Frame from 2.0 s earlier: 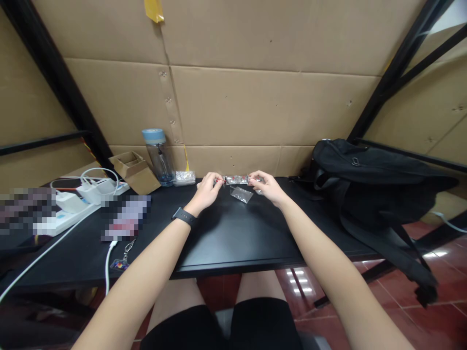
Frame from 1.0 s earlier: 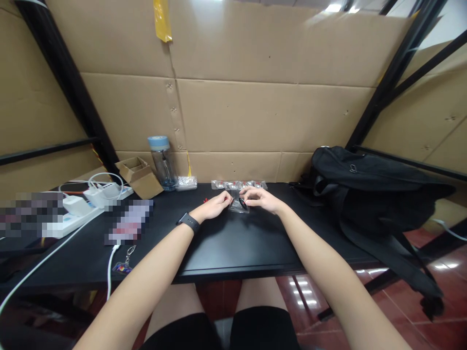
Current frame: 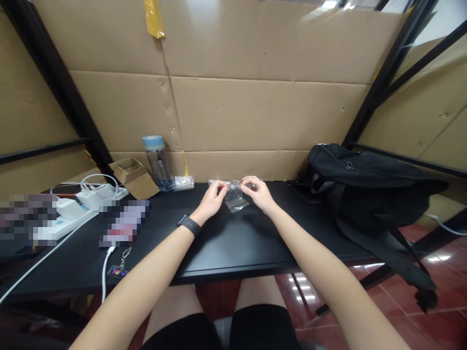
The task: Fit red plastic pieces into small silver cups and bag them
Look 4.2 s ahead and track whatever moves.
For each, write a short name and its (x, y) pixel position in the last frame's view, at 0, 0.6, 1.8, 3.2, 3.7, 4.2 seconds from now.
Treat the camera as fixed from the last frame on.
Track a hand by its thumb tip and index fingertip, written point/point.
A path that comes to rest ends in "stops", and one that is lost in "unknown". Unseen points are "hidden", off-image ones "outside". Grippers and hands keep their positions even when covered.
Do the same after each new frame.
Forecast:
small silver cup: (238, 186) (233, 189) (249, 205) (239, 199) (235, 198) (233, 198)
left hand: (227, 188)/(227, 190) (229, 189)/(229, 191) (236, 212)/(243, 208) (231, 219)/(239, 214) (216, 204)/(229, 200) (225, 202)/(225, 205)
right hand: (241, 187)/(242, 188) (235, 190)/(234, 182) (251, 210)/(248, 204) (240, 204)/(242, 197) (241, 199)/(238, 196) (240, 203)/(240, 205)

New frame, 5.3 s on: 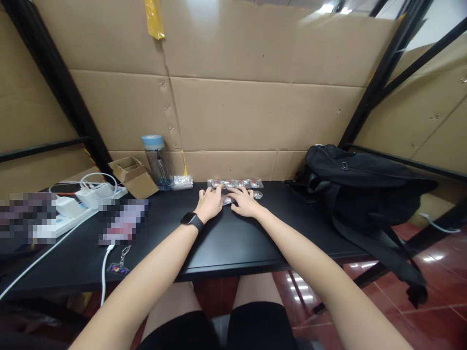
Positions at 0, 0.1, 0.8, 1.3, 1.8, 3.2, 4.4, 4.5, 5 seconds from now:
small clear plastic bag: (227, 199) (227, 198) (233, 192) (223, 187) (210, 183) (201, 184) stops
small silver cup: hidden hidden (233, 191) (222, 186) hidden hidden hidden hidden hidden
small silver cup: hidden hidden hidden hidden (253, 184) (241, 189) (233, 188) stops
red plastic piece: hidden hidden hidden hidden hidden (219, 194) (229, 188) (228, 189) (231, 193)
left hand: (220, 199)/(223, 187) (225, 198)/(226, 192) (230, 196)/(227, 189) (221, 188)/(218, 188) (203, 183)/(201, 182) (218, 193)/(217, 195) (230, 192)/(230, 193) stops
right hand: (232, 205)/(226, 198) (232, 202)/(227, 199) (237, 189)/(237, 191) (238, 191)/(237, 186) (251, 188)/(248, 182) (240, 196)/(240, 183) (232, 200)/(235, 185) (231, 201)/(234, 187) (234, 194)/(235, 196)

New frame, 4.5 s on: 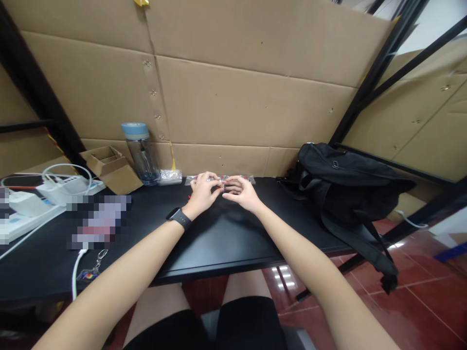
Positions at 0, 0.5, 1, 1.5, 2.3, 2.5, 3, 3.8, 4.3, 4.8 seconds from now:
small silver cup: (225, 186) (226, 188) (231, 199) (229, 202) (226, 207) stops
small silver cup: hidden hidden hidden hidden hidden hidden (248, 190) (239, 183) (225, 183) (225, 183)
red plastic piece: (220, 185) (223, 189) (235, 200) (233, 201) (229, 204) stops
red plastic piece: hidden hidden hidden hidden hidden hidden hidden (211, 184) (219, 183) (221, 184)
left hand: (222, 188)/(222, 189) (224, 191)/(223, 192) (200, 190)/(200, 191) (227, 195)/(230, 192) (195, 192)/(200, 192) (194, 193)/(198, 195) (201, 198)/(204, 195) (215, 185)/(216, 186) (222, 184)/(223, 185) (224, 185)/(223, 185)
right hand: (224, 198)/(227, 183) (227, 190)/(227, 193) (234, 196)/(234, 198) (232, 196)/(233, 198) (229, 198)/(231, 201) (241, 194)/(238, 187) (247, 195)/(244, 189) (238, 189)/(238, 181) (226, 191)/(228, 179) (227, 192)/(231, 180)

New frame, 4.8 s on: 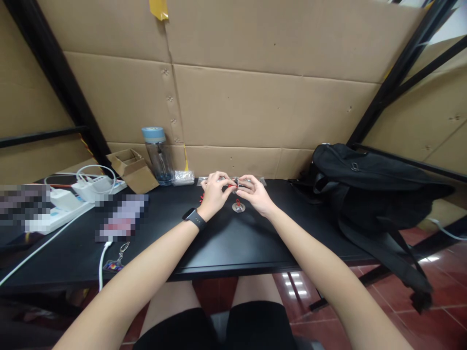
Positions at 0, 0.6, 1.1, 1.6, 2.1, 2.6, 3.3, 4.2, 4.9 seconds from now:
small silver cup: (239, 207) (239, 207) (239, 207) (239, 207) (239, 207) (238, 209) (229, 184) (233, 188) (233, 188)
small silver cup: (236, 185) (239, 189) (239, 188) (241, 191) (243, 197) (248, 205) (252, 179) (237, 188) (236, 188)
red plastic piece: (232, 186) (235, 189) (240, 190) (244, 193) (248, 196) (252, 201) (257, 179) (242, 189) (241, 190)
left hand: (235, 186)/(234, 187) (236, 189)/(236, 190) (234, 191)/(240, 184) (240, 194)/(241, 193) (229, 190)/(234, 189) (238, 204)/(238, 208) (229, 187)/(228, 190) stops
right hand: (238, 193)/(242, 181) (239, 191)/(238, 189) (239, 190)/(239, 193) (242, 190)/(243, 192) (249, 193)/(249, 195) (251, 206)/(248, 204) (253, 178)/(255, 179) (237, 191)/(240, 191) (237, 191)/(240, 191)

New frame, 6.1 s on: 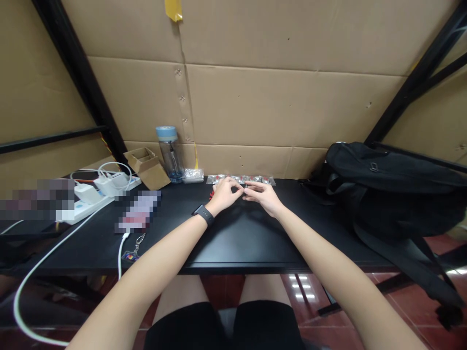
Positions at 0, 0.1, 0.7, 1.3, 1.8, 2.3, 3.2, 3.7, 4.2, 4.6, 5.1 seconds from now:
small clear plastic bag: hidden hidden (194, 175) (194, 177) (196, 180) (195, 179) (252, 204) (251, 201) stops
small silver cup: (243, 189) (245, 190) (252, 191) (254, 190) (253, 191) (253, 191) (267, 184) (266, 200) (255, 204) (253, 196) (249, 194)
red plastic piece: hidden hidden (246, 188) (247, 189) (247, 190) (247, 190) (268, 184) (266, 201) (257, 202) hidden hidden
left hand: (244, 189)/(243, 191) (240, 187)/(240, 187) (190, 177)/(191, 179) (191, 172)/(189, 173) (198, 182)/(197, 180) (193, 179)/(190, 178) (253, 213)/(253, 209) (251, 220)/(258, 213) (251, 221)/(258, 214) (243, 214)/(254, 214) (237, 201)/(246, 196)
right hand: (246, 190)/(245, 183) (245, 191)/(245, 183) (249, 188)/(249, 182) (250, 188)/(251, 181) (250, 189)/(250, 182) (250, 189)/(250, 182) (258, 189)/(258, 181) (264, 213)/(264, 204) (256, 210)/(254, 204) (248, 199)/(254, 193) (260, 199)/(255, 195)

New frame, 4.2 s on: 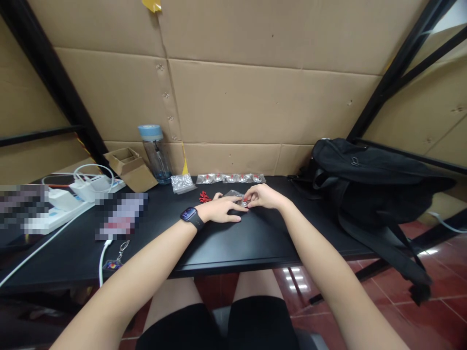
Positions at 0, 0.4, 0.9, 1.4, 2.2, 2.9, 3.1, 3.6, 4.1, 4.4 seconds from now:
small clear plastic bag: (237, 198) (241, 202) (238, 200) (239, 193) (238, 195) (235, 195) (232, 189) (210, 178) hidden hidden
small silver cup: (245, 202) (244, 194) (239, 192) (239, 193) (238, 195) (236, 194) (232, 189) hidden hidden hidden
left hand: (241, 219)/(249, 212) (234, 212)/(244, 212) (227, 200)/(236, 194) (235, 199)/(235, 197) (232, 197)/(233, 195) (230, 194)/(231, 191) (226, 187)/(226, 185) (213, 178)/(211, 176) (196, 195)/(201, 191) (204, 192)/(201, 193)
right hand: (246, 208)/(244, 202) (239, 198)/(244, 191) (250, 197)/(245, 193) (243, 195)/(244, 196) (246, 201)/(238, 196) (242, 190)/(237, 189) (247, 188)/(242, 182) (258, 197)/(255, 189) stops

